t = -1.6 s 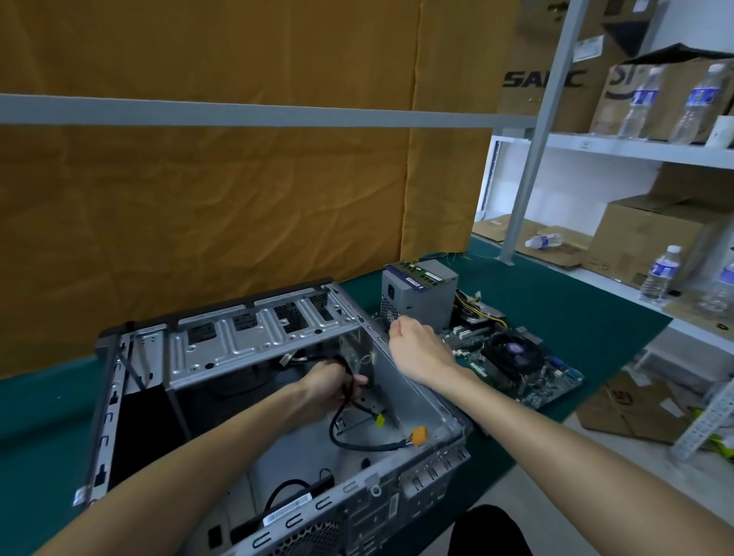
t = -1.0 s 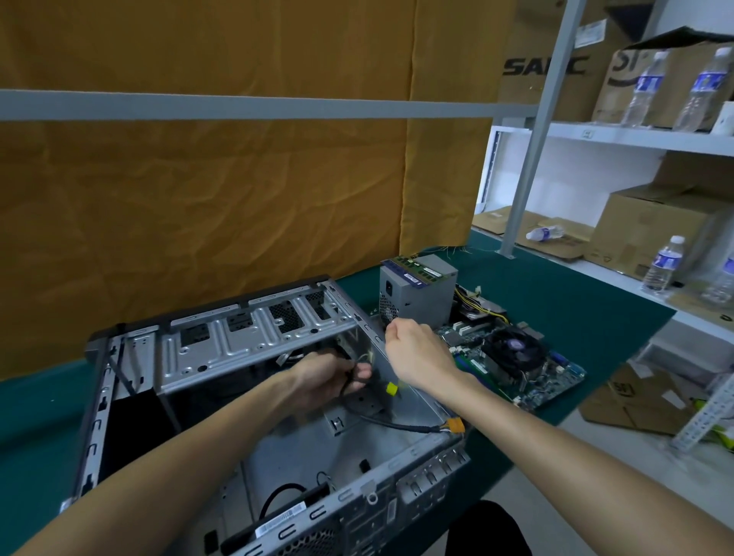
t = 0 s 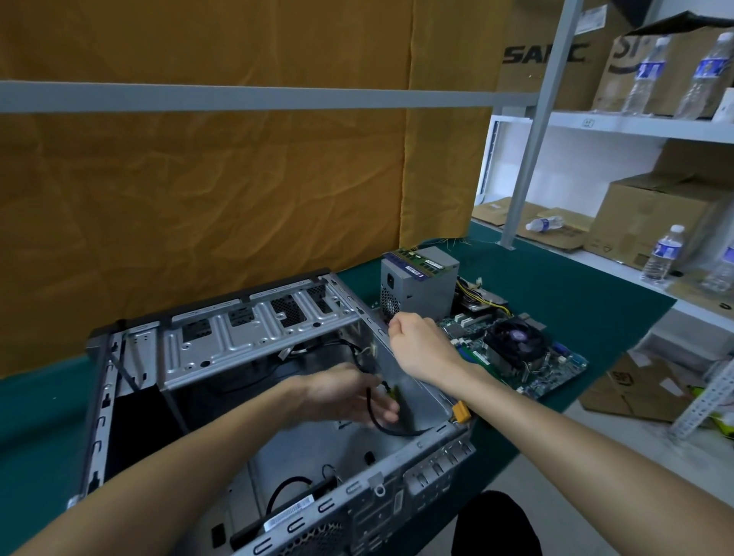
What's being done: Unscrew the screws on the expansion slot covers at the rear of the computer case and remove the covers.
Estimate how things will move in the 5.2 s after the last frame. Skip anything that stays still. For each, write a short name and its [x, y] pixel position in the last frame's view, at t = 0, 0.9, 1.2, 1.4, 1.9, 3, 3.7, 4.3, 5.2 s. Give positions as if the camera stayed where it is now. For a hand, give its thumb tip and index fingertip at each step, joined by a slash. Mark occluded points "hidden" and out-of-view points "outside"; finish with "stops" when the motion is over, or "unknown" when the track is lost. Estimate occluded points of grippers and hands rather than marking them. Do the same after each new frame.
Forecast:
black cable with white connector: hidden hidden hidden hidden hidden [313, 393] [320, 402] [335, 416] [359, 353]
left hand: [380, 376]/[389, 401] [371, 375]/[362, 386] [365, 350]/[369, 373] [368, 350]/[366, 381] [259, 361]/[252, 382] [313, 421]/[293, 433] [292, 420]/[284, 373] [336, 375]/[338, 374] [367, 377]/[367, 386]
right hand: [396, 322]/[395, 340] [373, 318]/[388, 328] [381, 316]/[387, 336] [380, 316]/[386, 335] [369, 327]/[368, 304] [362, 342]/[341, 298] [335, 436]/[355, 439] [368, 326]/[342, 329] [374, 315]/[366, 305]

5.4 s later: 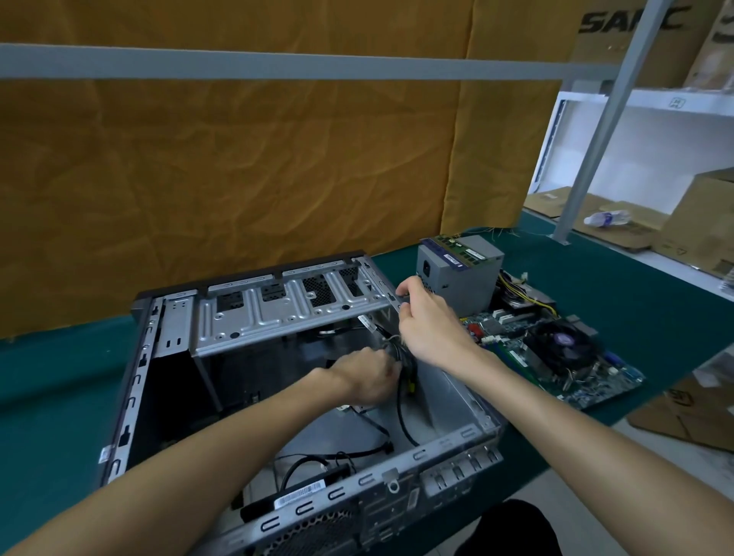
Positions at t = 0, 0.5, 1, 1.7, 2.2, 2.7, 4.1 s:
open grey computer case: [300, 407] [300, 407] [300, 407] [300, 407] [300, 407] [300, 407] [251, 422]
black cable with white connector: [384, 342] [374, 333] [374, 333] [365, 339] [366, 338] [369, 337] [274, 361]
left hand: [401, 363]/[381, 384] [388, 442]/[360, 469] [359, 349]/[357, 362] [361, 353]/[352, 367] [374, 335]/[358, 356] [386, 339]/[366, 359] [241, 344]/[274, 307]
right hand: [406, 303]/[398, 293] [403, 304]/[398, 291] [356, 373]/[351, 349] [391, 382]/[399, 407] [394, 365]/[401, 387] [400, 385]/[404, 371] [390, 333]/[366, 324]

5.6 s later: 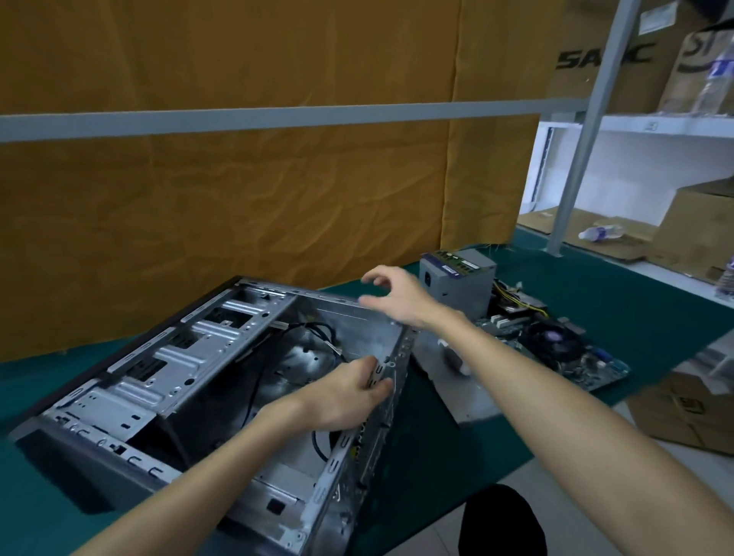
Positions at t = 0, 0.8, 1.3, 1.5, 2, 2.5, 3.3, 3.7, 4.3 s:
open grey computer case: [241, 413] [242, 383] [242, 382] [242, 382] [242, 382] [242, 382] [242, 382] [238, 383] [237, 376]
white and grey screwdriver: [450, 354] [452, 355] [453, 457] [451, 475] [454, 473] [449, 466] [443, 465] [417, 482] [370, 518]
left hand: [393, 374]/[368, 384] [372, 320]/[360, 343] [345, 356]/[334, 394] [343, 357]/[330, 395] [345, 357]/[335, 412] [350, 348]/[342, 370] [367, 355]/[349, 379] [327, 422]/[312, 395] [318, 451]/[304, 435]
right hand: [361, 297]/[363, 284] [451, 356]/[462, 379] [437, 454]/[460, 463] [433, 467]/[455, 475] [435, 461]/[462, 474] [433, 449]/[453, 466] [430, 440]/[447, 467] [404, 445]/[422, 475] [358, 472]/[369, 494]

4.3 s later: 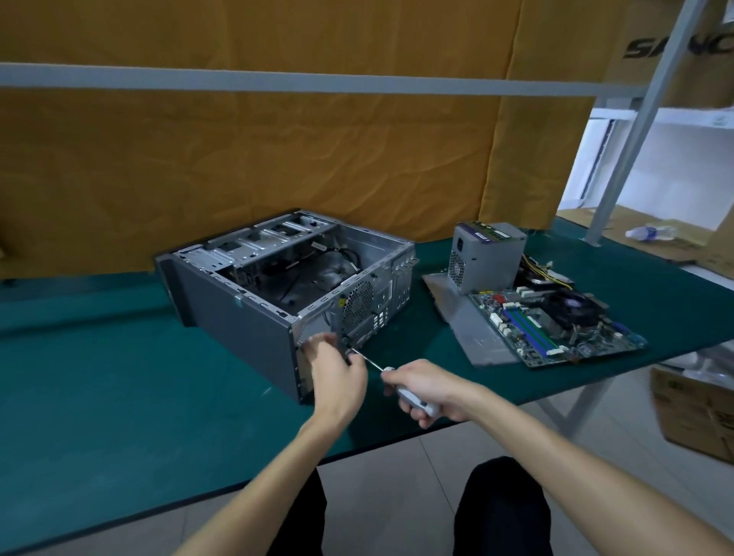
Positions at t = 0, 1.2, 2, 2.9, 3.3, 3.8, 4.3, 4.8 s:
white and grey screwdriver: [392, 378] [398, 373] stops
left hand: [352, 356]/[341, 343] [347, 349]/[341, 342] [342, 343]/[337, 347] stops
right hand: [383, 374]/[390, 393] [406, 380]/[414, 389] [404, 372]/[414, 368] [405, 371]/[415, 364] [407, 367]/[415, 365] [404, 380]/[413, 374] [411, 371]/[413, 358] [402, 367]/[405, 350]

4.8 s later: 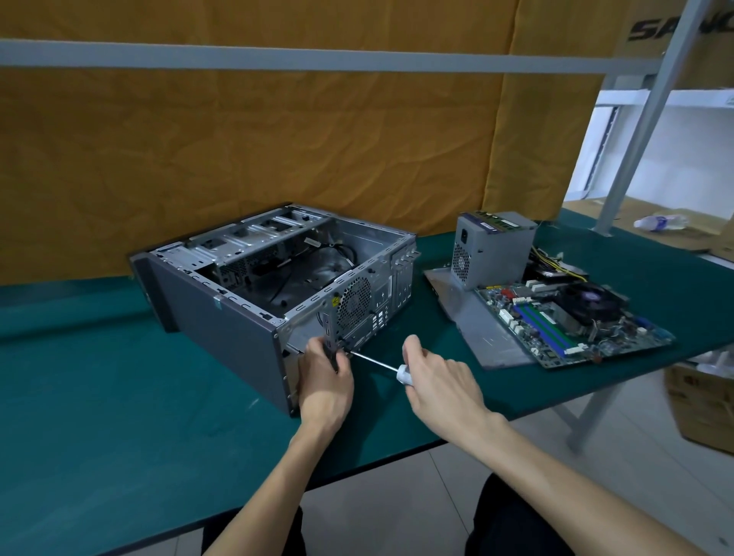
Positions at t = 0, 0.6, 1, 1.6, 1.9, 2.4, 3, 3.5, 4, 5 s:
white and grey screwdriver: [401, 374] [403, 371] [406, 378] [412, 367] [415, 361] [415, 361] [415, 361] [415, 361] [415, 361] [408, 375]
left hand: [338, 347]/[333, 345] [338, 345]/[333, 346] [338, 349]/[333, 343] [335, 378]/[334, 346] [335, 377]/[335, 343] [336, 376]/[333, 342] [338, 371]/[333, 342] [338, 371]/[332, 342] [340, 353]/[334, 345] [351, 350]/[345, 338]
right hand: [404, 372]/[408, 353] [400, 371]/[409, 368] [400, 383]/[411, 377] [352, 342]/[360, 364] [341, 346]/[341, 361] [343, 352]/[339, 361] [344, 356]/[344, 356] [350, 352]/[348, 349] [465, 306]/[469, 312] [409, 374]/[409, 382]

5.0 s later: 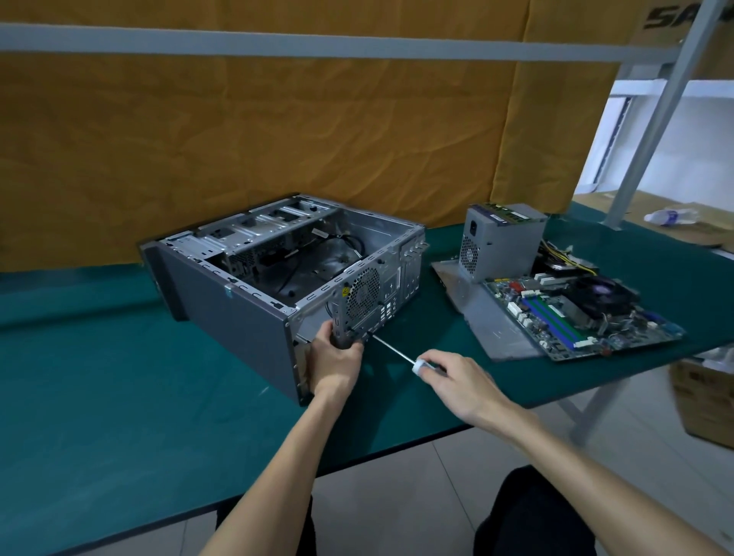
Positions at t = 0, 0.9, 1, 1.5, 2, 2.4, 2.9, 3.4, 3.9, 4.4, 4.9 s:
white and grey screwdriver: [417, 366] [415, 363] [416, 363] [416, 364] [415, 362] [421, 348] [423, 345] [423, 346] stops
left hand: [360, 341]/[354, 329] [364, 331]/[353, 331] [365, 329]/[352, 331] [365, 329]/[353, 329] [364, 328]/[351, 336] [365, 328]/[349, 344] [357, 331]/[346, 346] [358, 330]/[347, 343] [359, 330]/[350, 334] stops
right hand: [419, 365]/[417, 373] [415, 362]/[411, 365] [416, 362]/[412, 366] [418, 362]/[413, 367] [416, 360]/[413, 368] [422, 356]/[422, 348] [423, 348]/[435, 339] [435, 356]/[433, 346] [431, 350]/[432, 333] [434, 352]/[436, 334] [424, 357]/[432, 344]

